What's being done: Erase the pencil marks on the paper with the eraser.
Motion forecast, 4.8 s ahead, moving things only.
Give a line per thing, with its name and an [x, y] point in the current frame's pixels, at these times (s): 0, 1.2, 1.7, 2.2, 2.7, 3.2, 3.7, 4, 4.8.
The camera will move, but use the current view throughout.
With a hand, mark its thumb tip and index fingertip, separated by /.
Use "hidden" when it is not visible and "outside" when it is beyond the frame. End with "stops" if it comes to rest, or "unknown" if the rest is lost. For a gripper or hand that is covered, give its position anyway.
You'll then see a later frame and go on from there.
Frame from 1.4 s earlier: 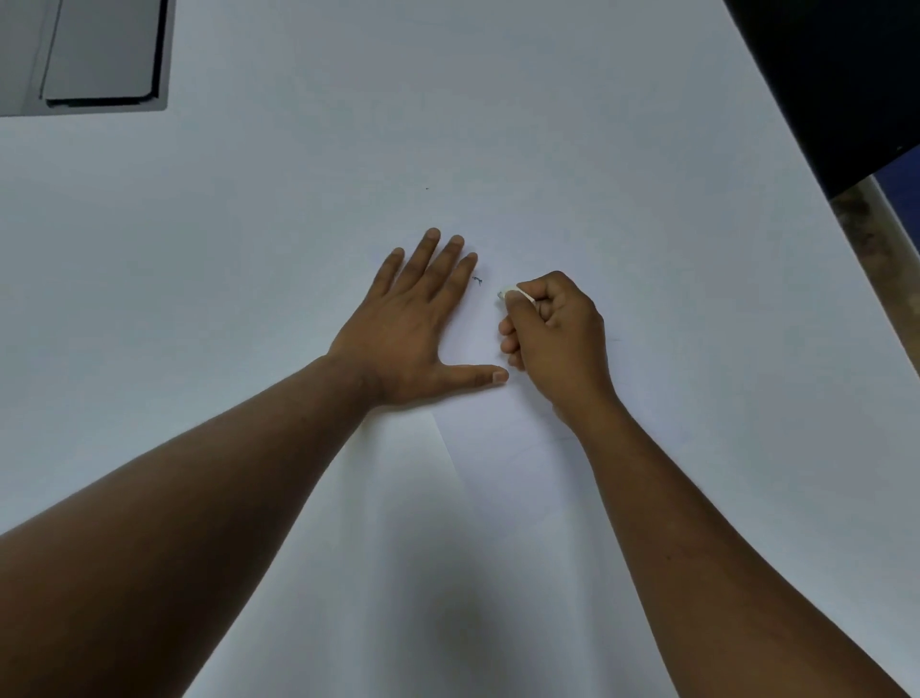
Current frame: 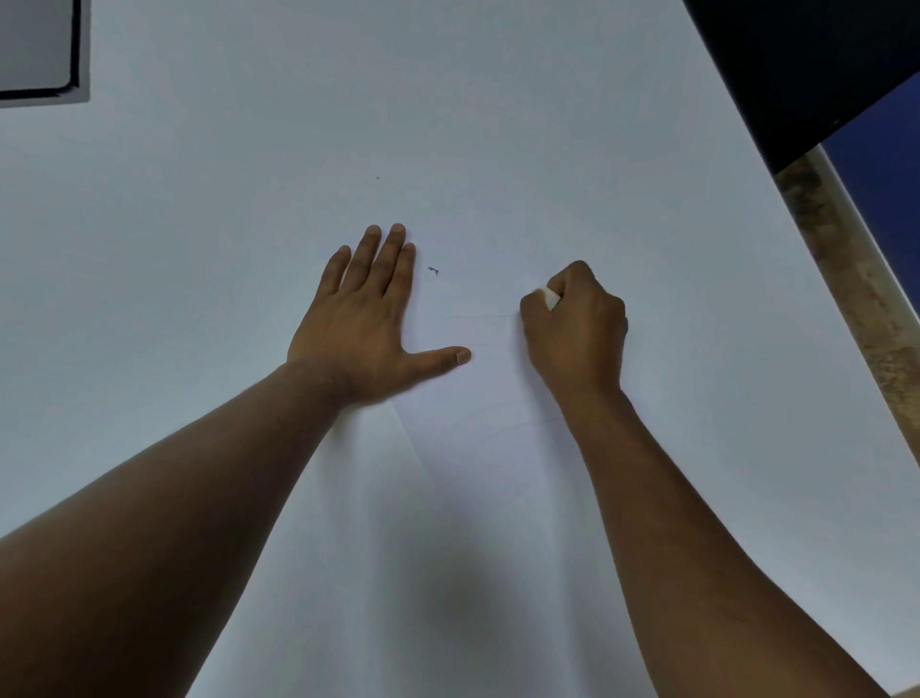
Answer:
small white eraser: [549, 298] [578, 295] [533, 290] [541, 261] [527, 272] [545, 277] [549, 319] [553, 323] [411, 324]
left hand: [466, 343]/[405, 237] [466, 342]/[406, 235] [465, 342]/[406, 235] [466, 342]/[405, 236] [467, 342]/[405, 237] [466, 341]/[406, 234] [454, 327]/[404, 235] [412, 376]/[372, 259] [433, 407]/[375, 288]
right hand: [544, 291]/[553, 296] [568, 288]/[576, 294] [527, 278]/[538, 280] [533, 253]/[544, 255] [518, 265]/[530, 266] [539, 269]/[551, 268] [548, 318]/[552, 320] [548, 325]/[545, 320] [406, 320]/[411, 316]

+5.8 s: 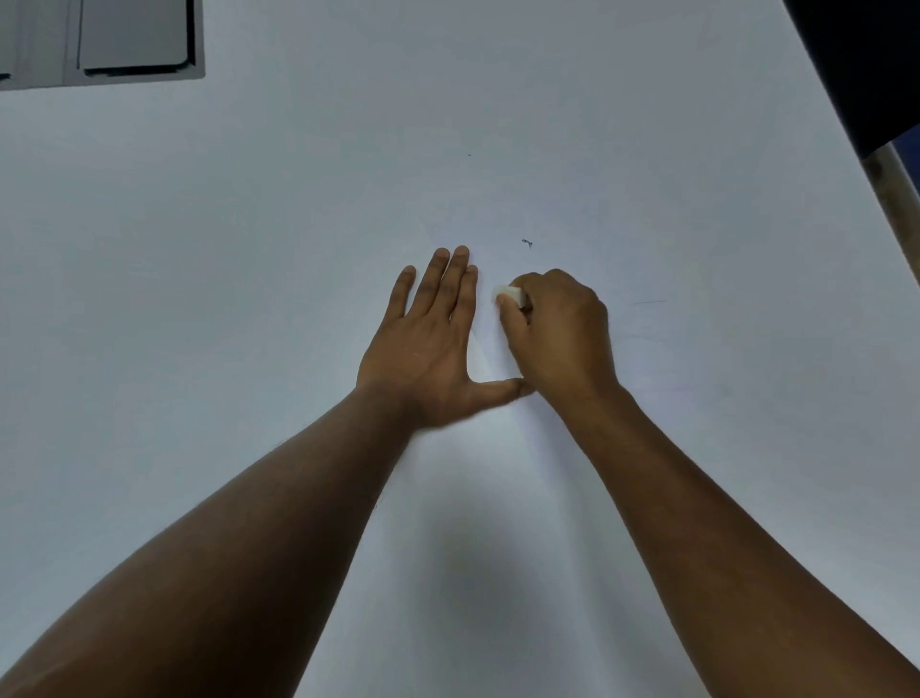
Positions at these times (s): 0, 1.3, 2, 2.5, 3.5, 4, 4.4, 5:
small white eraser: [510, 296] [600, 283] [629, 283] [613, 286] [561, 305] [589, 295] [656, 267] [655, 267]
left hand: [529, 372]/[468, 258] [532, 374]/[477, 262] [532, 372]/[478, 258] [570, 331]/[527, 229] [573, 334]/[531, 238] [579, 336]/[529, 233] [580, 337]/[530, 227] [644, 270]/[638, 261]
right hand: [508, 286]/[515, 295] [595, 273]/[603, 285] [617, 273]/[619, 286] [606, 284]/[613, 276] [557, 299]/[562, 296] [584, 290]/[587, 287] [653, 269]/[648, 268] [660, 273]/[642, 270]

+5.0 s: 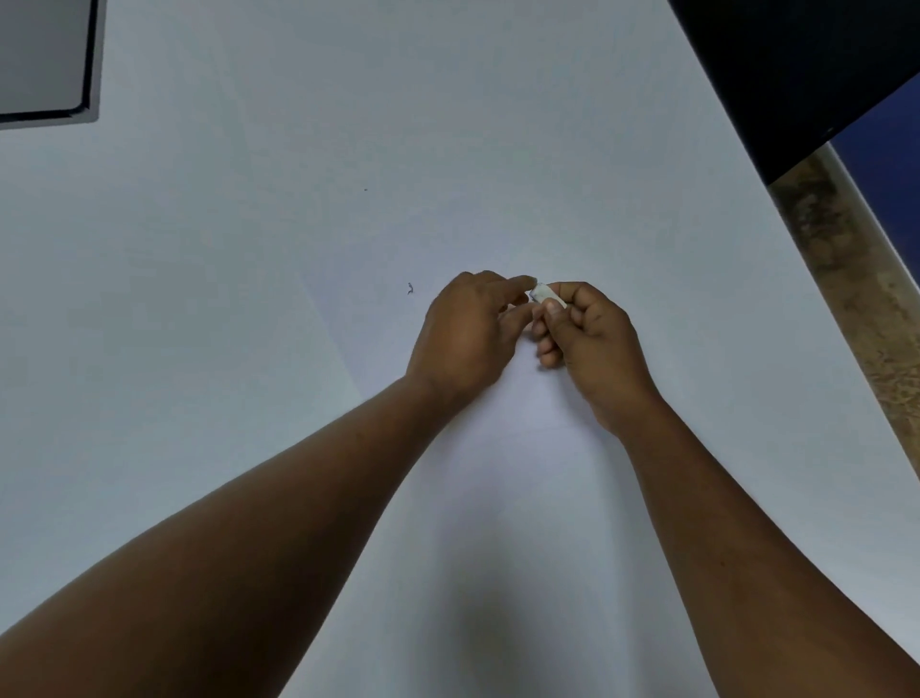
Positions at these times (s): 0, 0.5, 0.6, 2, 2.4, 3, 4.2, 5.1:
small white eraser: [546, 296] [542, 299] [541, 299] [560, 304] [549, 365] [557, 350] [396, 404] [501, 360]
left hand: [529, 301]/[531, 291] [495, 288]/[501, 291] [484, 287]/[485, 283] [425, 435]/[375, 343] [432, 441]/[373, 343] [436, 443]/[390, 347] [426, 446]/[370, 344] [436, 444]/[379, 342]
right hand: [550, 303]/[535, 300] [547, 301]/[529, 300] [546, 301]/[528, 299] [563, 305]/[554, 292] [545, 366]/[545, 348] [554, 345]/[561, 345] [385, 400]/[392, 387] [490, 351]/[501, 355]

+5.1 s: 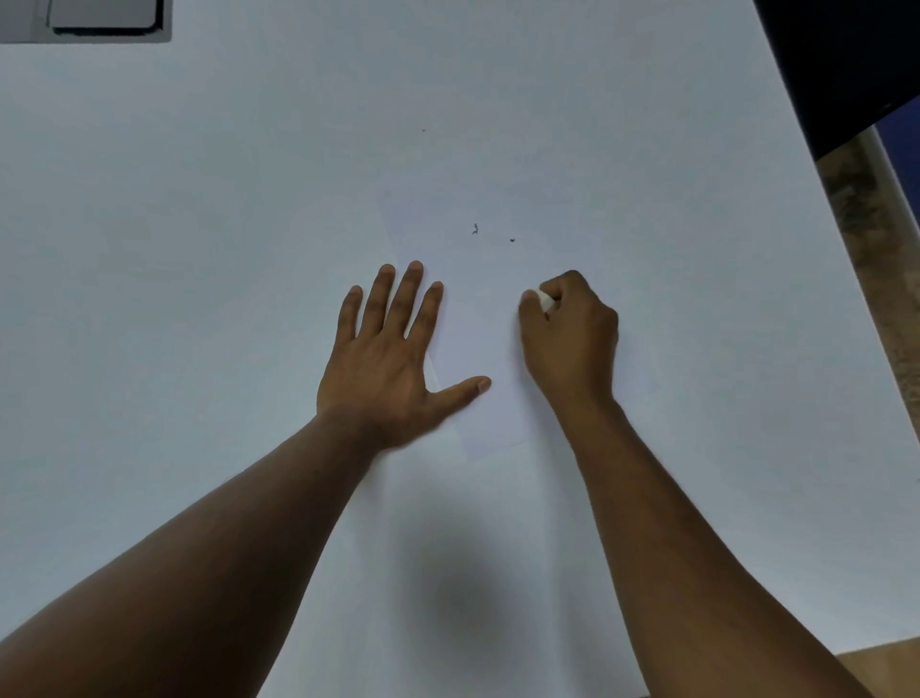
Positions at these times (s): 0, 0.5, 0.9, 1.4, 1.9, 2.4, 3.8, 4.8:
small white eraser: [545, 301] [496, 309] [500, 307] [486, 318] [503, 311] [584, 311] [590, 330] [557, 329]
left hand: [481, 369]/[433, 274] [494, 365]/[455, 255] [504, 364]/[473, 258] [494, 353]/[473, 258] [501, 360]/[473, 258] [510, 367]/[473, 254] [511, 379]/[488, 262] [511, 376]/[486, 260]
right hand: [536, 290]/[544, 297] [487, 296]/[498, 298] [496, 292]/[509, 294] [476, 304]/[490, 305] [499, 295]/[511, 296] [578, 299]/[587, 302] [588, 325]/[589, 335] [560, 324]/[566, 336]

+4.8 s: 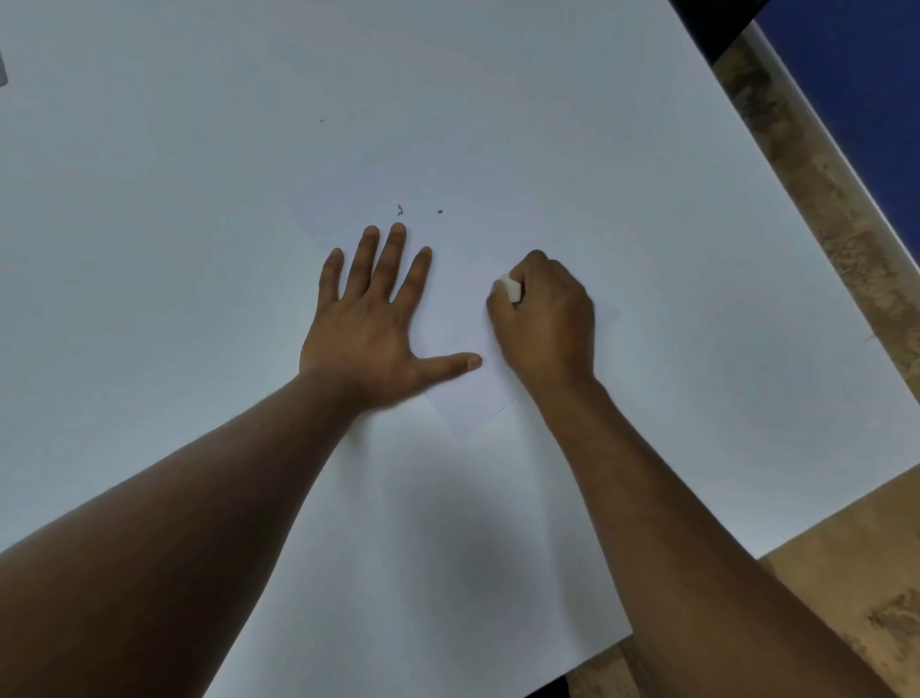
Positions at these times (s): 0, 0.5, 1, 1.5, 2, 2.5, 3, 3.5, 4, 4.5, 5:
small white eraser: [509, 289] [462, 277] [471, 272] [474, 267] [482, 261] [557, 240] [543, 271] [459, 300] [488, 271] [528, 237] [541, 237]
left hand: [477, 348]/[421, 238] [475, 345]/[412, 237] [473, 346]/[405, 237] [474, 346]/[408, 238] [474, 346]/[412, 236] [474, 346]/[413, 236] [475, 346]/[428, 240] [475, 348]/[424, 242] [476, 344]/[424, 234] [478, 348]/[425, 238] [496, 249]/[493, 231]
right hand: [511, 284]/[519, 293] [459, 271]/[470, 279] [468, 263]/[477, 270] [469, 261]/[478, 268] [483, 260]/[482, 256] [549, 236]/[554, 241] [537, 261]/[550, 261] [448, 291]/[460, 285] [476, 268]/[488, 267] [539, 232]/[522, 240] [552, 224]/[528, 238]

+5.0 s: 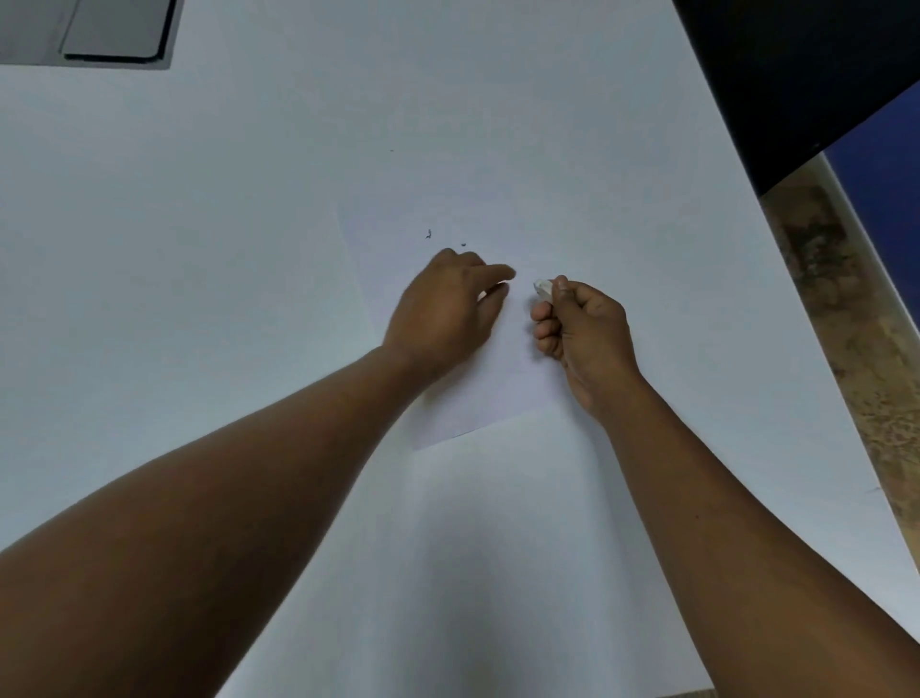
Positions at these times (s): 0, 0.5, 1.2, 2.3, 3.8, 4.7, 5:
small white eraser: [546, 289] [544, 293] [549, 287] [472, 343] [516, 357] [551, 353] [523, 356]
left hand: [499, 286]/[504, 273] [521, 286]/[529, 295] [434, 327]/[423, 284] [454, 415]/[413, 291] [503, 409]/[473, 278] [502, 405]/[474, 284] [500, 402]/[474, 286]
right hand: [559, 280]/[534, 287] [557, 276]/[532, 299] [557, 288]/[544, 284] [473, 336]/[490, 373] [508, 354]/[516, 347] [542, 347]/[553, 345] [523, 346]/[534, 339]

